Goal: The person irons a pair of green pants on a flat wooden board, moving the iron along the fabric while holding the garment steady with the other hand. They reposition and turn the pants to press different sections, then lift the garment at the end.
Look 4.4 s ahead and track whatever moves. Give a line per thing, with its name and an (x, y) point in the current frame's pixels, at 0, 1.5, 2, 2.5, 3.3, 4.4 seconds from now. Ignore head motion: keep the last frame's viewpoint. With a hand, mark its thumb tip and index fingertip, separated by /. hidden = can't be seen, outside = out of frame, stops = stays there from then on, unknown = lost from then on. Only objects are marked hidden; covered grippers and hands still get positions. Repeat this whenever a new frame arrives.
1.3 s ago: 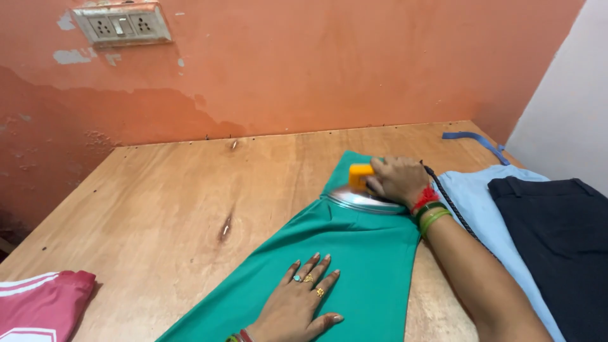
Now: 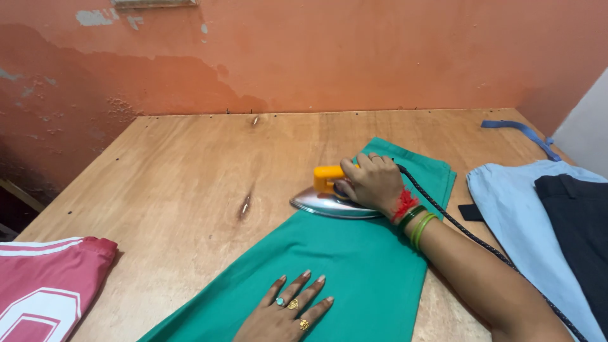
iron with orange-yellow handle: (340, 195) (402, 160) (399, 192) (414, 203) (389, 178) outside
green pants: (333, 261) (333, 261) (333, 261) (333, 261) (297, 301) (279, 306)
left hand: (309, 331)/(325, 301) outside/(346, 292) outside/(330, 307) outside/(326, 295) (271, 265)/(270, 237) (231, 246)/(228, 256)
right hand: (336, 186)/(351, 171) (403, 136)/(417, 130) (400, 173)/(412, 165) (416, 183)/(432, 175) (390, 164)/(406, 156) outside/(335, 302)

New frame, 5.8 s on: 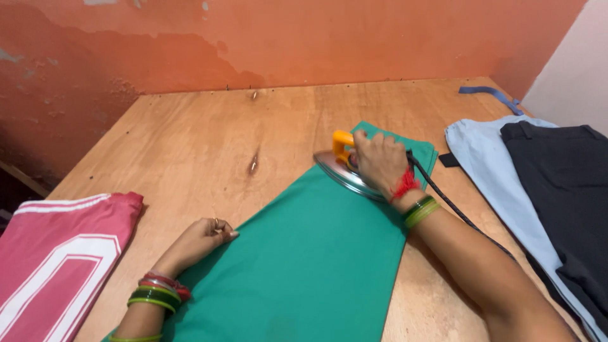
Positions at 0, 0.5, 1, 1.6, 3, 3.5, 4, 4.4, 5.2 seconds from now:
iron with orange-yellow handle: (353, 168) (383, 147) (376, 153) (356, 159) (276, 224) (326, 182) (340, 274) (287, 230) (269, 264)
green pants: (309, 247) (314, 245) (313, 245) (311, 255) (301, 269) (300, 265) (293, 260) (299, 270) (306, 274)
left hand: (236, 234)/(231, 244) (247, 235)/(235, 237) (250, 232)/(240, 237) (247, 229)/(241, 233) (221, 252)/(215, 264) (220, 251)/(213, 261) (243, 248)/(227, 254) (249, 229)/(245, 229) (246, 230)/(243, 228)
right hand: (355, 149)/(363, 139) (377, 131)/(394, 117) (376, 132)/(391, 120) (351, 145)/(367, 135) (272, 218)/(288, 197) (319, 168)/(339, 157) (345, 271)/(355, 231) (285, 220)/(300, 197) (262, 259)/(281, 228)

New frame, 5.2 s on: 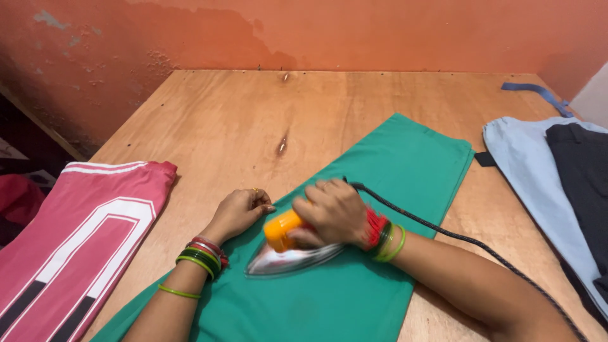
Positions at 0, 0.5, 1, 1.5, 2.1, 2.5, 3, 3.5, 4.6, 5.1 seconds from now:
iron with orange-yellow handle: (296, 241) (367, 217) (414, 204) (407, 136) (414, 166) (506, 229) (526, 242) stops
green pants: (328, 256) (327, 251) (336, 233) (336, 233) (336, 233) (336, 233) (316, 245) (260, 253) (297, 130) (300, 164)
left hand: (270, 208)/(266, 206) (301, 234)/(305, 206) (316, 258)/(315, 212) (315, 258)/(314, 213) (314, 238)/(315, 198) (313, 231)/(313, 193) (310, 225)/(310, 190) outside/(351, 296) (141, 78)/(149, 47) (233, 276)/(252, 221)
right hand: (286, 237)/(307, 209) (362, 208)/(380, 183) (407, 193)/(425, 173) (401, 119)/(424, 117) (406, 141)/(427, 137) (491, 193)/(517, 189) (369, 243)/(368, 226) (317, 127)/(295, 126) (421, 6)/(434, 14) (333, 181)/(337, 154)

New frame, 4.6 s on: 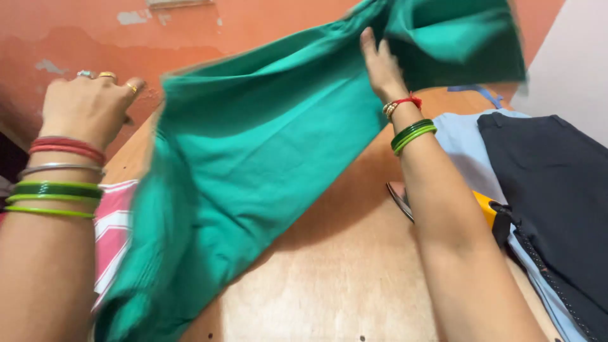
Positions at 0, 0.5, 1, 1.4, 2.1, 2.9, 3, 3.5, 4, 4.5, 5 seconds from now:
iron with orange-yellow handle: (465, 215) (465, 215) (465, 215) (441, 211) (262, 187) (220, 180) (195, 199) (260, 141) (214, 192) (240, 178) (327, 150)
green pants: (271, 143) (274, 171) (268, 181) (271, 182) (267, 213) (266, 217) (273, 218) (278, 197) (279, 209) (282, 209) (270, 199)
left hand: (132, 109)/(138, 83) (225, 280)/(240, 228) (148, 219)/(124, 185) (204, 248)/(198, 220) (206, 191)/(183, 191) (167, 209)/(173, 236) (167, 210)/(169, 239) (173, 229)/(176, 225) (176, 229)/(178, 224) (185, 232)/(179, 222) (196, 242)/(189, 221)
right hand: (365, 31)/(381, 36) (314, 188)/(317, 163) (393, 145)/(401, 138) (439, 201)/(407, 167) (269, 181)/(252, 167) (232, 178)/(230, 170) (208, 201)/(204, 188) (278, 135)/(283, 128) (229, 188)/(224, 175) (260, 181)/(264, 165) (353, 144)/(351, 134)

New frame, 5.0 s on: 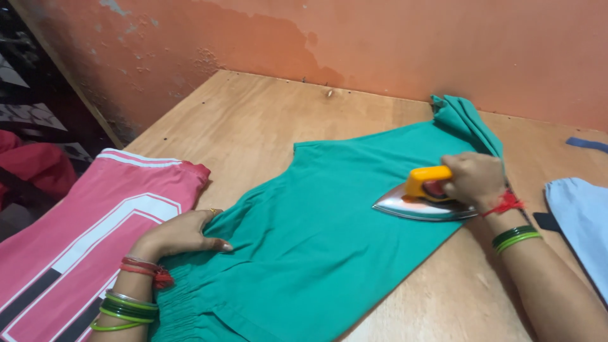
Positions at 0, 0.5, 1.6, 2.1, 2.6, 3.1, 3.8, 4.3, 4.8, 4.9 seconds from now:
iron with orange-yellow handle: (429, 195) (299, 293) (394, 174) (411, 173) (409, 189) (373, 203) (414, 162) (418, 198) (384, 227) (384, 227)
green pants: (328, 223) (327, 213) (330, 227) (330, 227) (343, 234) (346, 233) (347, 222) (340, 223) (337, 229) (336, 225)
left hand: (232, 249)/(226, 218) (224, 246)/(225, 216) (339, 209)/(317, 176) (341, 224)/(322, 193) (339, 270)/(328, 228) (300, 181)/(285, 161) (287, 179)/(289, 173) (293, 180)/(293, 173) (302, 184)/(295, 176) (302, 183)/(294, 176)
right hand: (436, 178)/(439, 167) (314, 262)/(320, 250) (403, 159)/(411, 146) (417, 158)/(435, 145) (423, 176)/(436, 165) (391, 188)/(394, 172) (427, 144)/(442, 140) (428, 184)/(445, 180) (482, 206)/(482, 208) (494, 219)/(499, 214)

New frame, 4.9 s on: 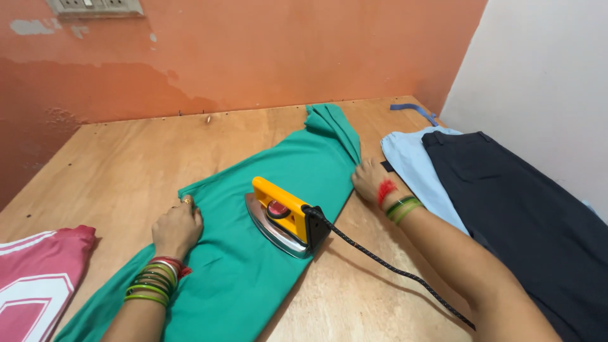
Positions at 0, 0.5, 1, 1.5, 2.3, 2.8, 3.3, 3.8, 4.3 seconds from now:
iron with orange-yellow handle: (283, 218) (283, 218) (283, 218) (283, 218) (283, 218) (261, 266) (289, 216) (283, 235) (284, 243)
green pants: (242, 233) (240, 234) (267, 235) (278, 243) (259, 249) (223, 264) (240, 278) (244, 271) (242, 273)
left hand: (198, 208)/(189, 204) (201, 208)/(192, 203) (151, 234)/(144, 219) outside/(225, 298) outside outside (245, 249)/(235, 244) (209, 241)/(201, 219) (212, 242)/(205, 218)
right hand: (358, 181)/(361, 176) (352, 179)/(358, 179) (356, 294)/(345, 272) (422, 284)/(429, 271) (322, 212)/(323, 190) (253, 277)/(245, 266) (301, 210)/(266, 196) (288, 217)/(293, 209) (284, 224)/(293, 212)

